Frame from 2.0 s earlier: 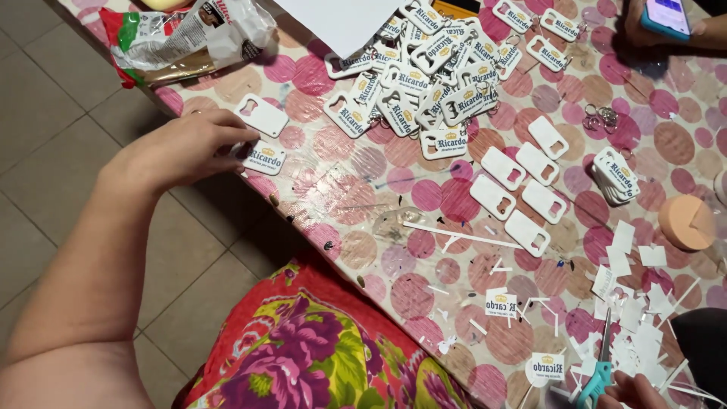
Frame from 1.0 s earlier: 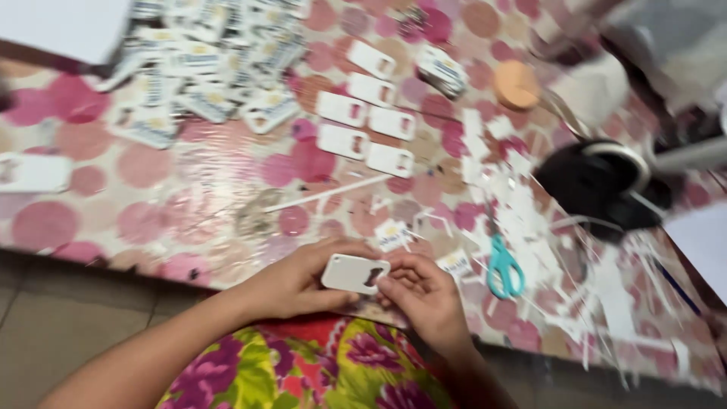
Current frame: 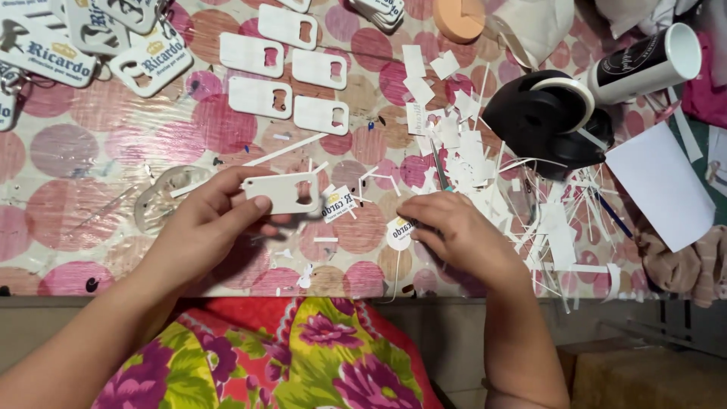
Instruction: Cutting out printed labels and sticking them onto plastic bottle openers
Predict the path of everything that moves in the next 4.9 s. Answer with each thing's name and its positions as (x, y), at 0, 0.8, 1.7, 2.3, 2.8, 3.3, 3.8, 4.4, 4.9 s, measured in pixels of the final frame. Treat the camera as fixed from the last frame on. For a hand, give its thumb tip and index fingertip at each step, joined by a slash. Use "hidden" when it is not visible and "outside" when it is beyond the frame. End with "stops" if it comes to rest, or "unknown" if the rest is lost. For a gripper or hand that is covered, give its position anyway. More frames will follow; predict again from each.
white plastic bottle opener: (282, 193) (323, 204) (331, 211) (334, 212) stops
printed Ricardo paper label: (402, 231) (436, 204) (329, 211) (327, 213) stops
left hand: (265, 206)/(278, 178) (310, 224)/(322, 183) (321, 223)/(336, 193) stops
right hand: (413, 233)/(400, 213) (452, 211)/(444, 202) (334, 220)/(358, 189) (345, 227)/(371, 192) (342, 227)/(368, 193) (335, 230)/(366, 196) (340, 226)/(368, 193) (336, 230)/(366, 196) (337, 233)/(370, 195)

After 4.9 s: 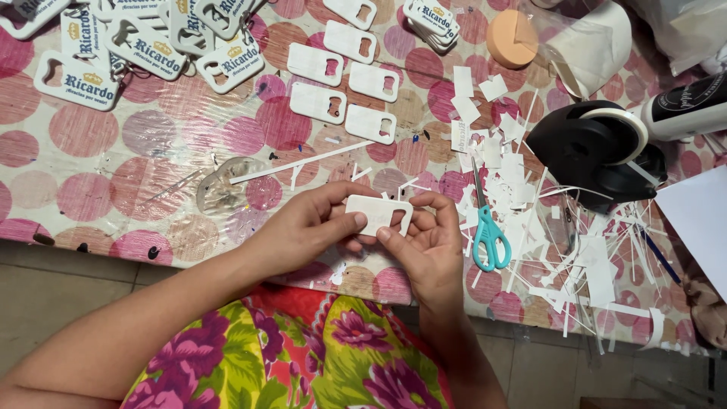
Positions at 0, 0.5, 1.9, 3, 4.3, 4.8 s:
white plastic bottle opener: (378, 217) (379, 217) (382, 217) hidden (646, 196) (519, 167)
printed Ricardo paper label: (369, 216) (370, 216) (373, 215) hidden hidden (520, 166)
short strip of tape: hidden hidden hidden (631, 173) (691, 213) (532, 177)
left hand: (361, 220)/(379, 196) (361, 220)/(379, 197) (371, 223)/(386, 200) (600, 165)/(601, 160) (653, 194)/(646, 184) (527, 172)/(518, 175)
right hand: (378, 232)/(413, 200) (376, 230)/(409, 198) (383, 225)/(418, 196) (645, 166)/(634, 170) (695, 228)/(702, 217) (531, 189)/(531, 187)

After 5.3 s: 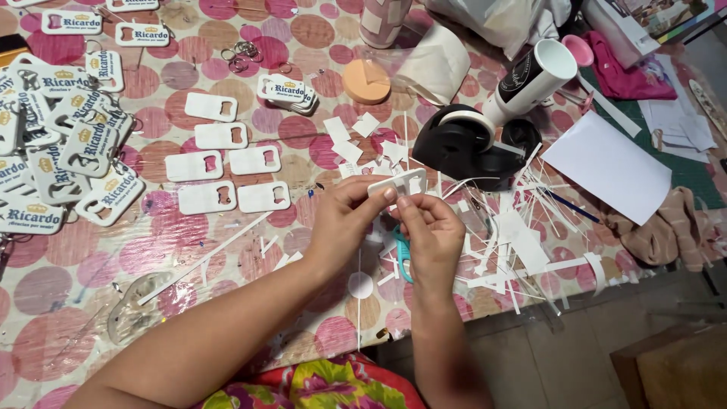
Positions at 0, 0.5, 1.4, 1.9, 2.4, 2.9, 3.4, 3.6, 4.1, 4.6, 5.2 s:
white plastic bottle opener: (398, 185) (398, 187) (388, 217) (359, 253) (202, 253) (164, 258) stops
white plastic bottle opener: hidden hidden hidden hidden outside outside outside outside (134, 317) (257, 285) (274, 331)
printed Ricardo paper label: (389, 187) (389, 188) (377, 219) hidden hidden hidden hidden hidden hidden hidden hidden
left hand: (393, 192)/(393, 189) (393, 192)/(395, 192) (377, 219)/(375, 227) (345, 265)/(356, 250) (180, 259)/(180, 253) outside outside outside (161, 341)/(175, 288) (247, 284)/(260, 295) (248, 340)/(262, 292)
right hand: (401, 197)/(404, 199) (400, 198)/(418, 208) (385, 231)/(387, 205) (366, 255)/(364, 246) (297, 292)/(289, 245) (357, 272)/(360, 237) (358, 267)/(368, 233) (374, 266)/(382, 233) (374, 279)/(377, 258) (320, 310)/(319, 278) (328, 301)/(317, 299)

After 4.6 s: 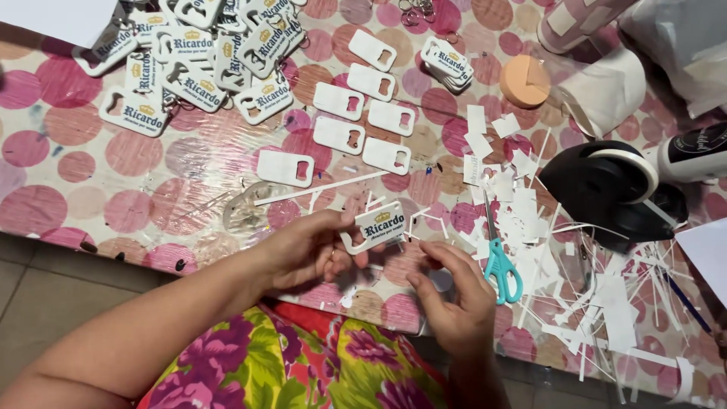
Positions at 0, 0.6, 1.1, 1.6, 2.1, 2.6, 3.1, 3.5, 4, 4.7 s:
white plastic bottle opener: (285, 168) (285, 168) (288, 172) (267, 153) (276, 154) (281, 151) (289, 159) stops
white plastic bottle opener: (374, 227) (378, 275) (382, 273) (391, 274) (394, 276) (395, 277) (397, 270) (380, 282) (376, 233) (382, 240)
left hand: (352, 222)/(356, 237) (349, 272)/(363, 235) (296, 183)/(309, 152) (246, 170)/(272, 127) (257, 172)/(287, 125) (263, 170)/(288, 118) (282, 181)/(305, 132) (339, 236)/(364, 208) (362, 237)/(359, 219) (366, 257)/(360, 229)
right hand: (412, 276)/(425, 246) (419, 271)/(410, 264) (418, 272)/(414, 263) (428, 274)/(424, 267) (430, 276)/(426, 268) (431, 277)/(427, 269) (432, 272)/(427, 266) (416, 274)/(407, 270) (397, 264)/(405, 233) (408, 258)/(412, 236)

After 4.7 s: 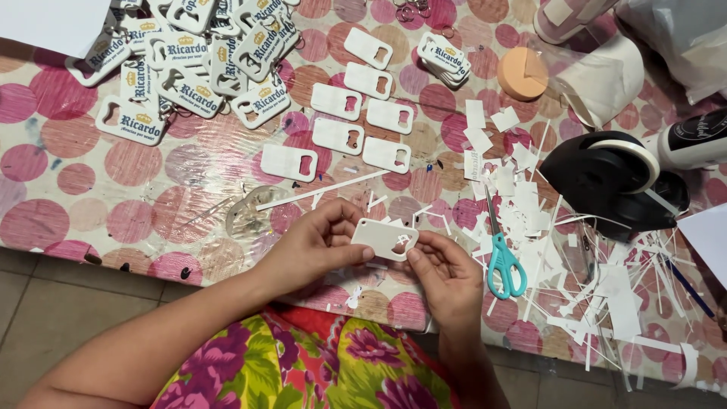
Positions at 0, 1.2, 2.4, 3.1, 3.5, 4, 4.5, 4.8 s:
white plastic bottle opener: (384, 240) (345, 224) (364, 213) (391, 226) (396, 241) (402, 233) (404, 239) (402, 240)
printed Ricardo paper label: (389, 235) (389, 235) (434, 224) (398, 225) (395, 242) (429, 229) (397, 239) (395, 240)
left hand: (368, 257)/(362, 229) (331, 240)/(342, 215) (348, 224)/(361, 198) (380, 240)/(390, 213) (386, 254)/(402, 220) (384, 246)/(396, 214) (392, 256)/(398, 221) (388, 248)/(397, 221)
right hand: (410, 256)/(414, 234) (491, 262)/(502, 241) (451, 231)/(456, 217) (412, 245)/(408, 228) (409, 244)/(415, 229) (450, 238)/(453, 230) (409, 242)/(415, 234) (408, 243)/(419, 228)

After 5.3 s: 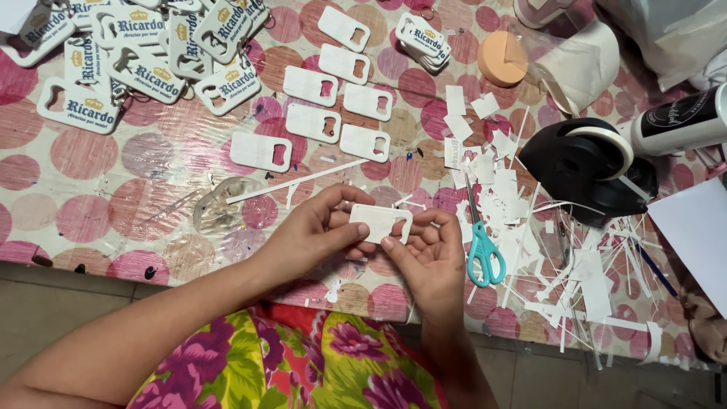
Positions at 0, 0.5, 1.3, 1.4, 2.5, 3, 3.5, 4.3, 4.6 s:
white plastic bottle opener: (379, 224) (381, 225) (384, 230) (384, 230) (390, 231) (450, 228) hidden hidden hidden
printed Ricardo paper label: (371, 223) (372, 224) (375, 229) (375, 228) (381, 229) (441, 225) hidden hidden hidden
short strip of tape: hidden hidden hidden hidden hidden hidden (630, 176) (630, 195) (622, 190)
left hand: (364, 232)/(372, 205) (365, 233)/(373, 207) (370, 238)/(377, 210) (372, 240)/(378, 209) (374, 232)/(385, 217) (444, 231)/(440, 237) (583, 155)/(582, 154) (599, 189)/(587, 190) (595, 189)/(583, 189)
right hand: (387, 240)/(417, 218) (388, 239)/(418, 221) (389, 232)/(424, 212) (391, 231)/(424, 212) (393, 234)/(427, 215) (453, 235)/(492, 231) (636, 167)/(626, 167) (653, 215)/(647, 213) (629, 205)/(626, 205)

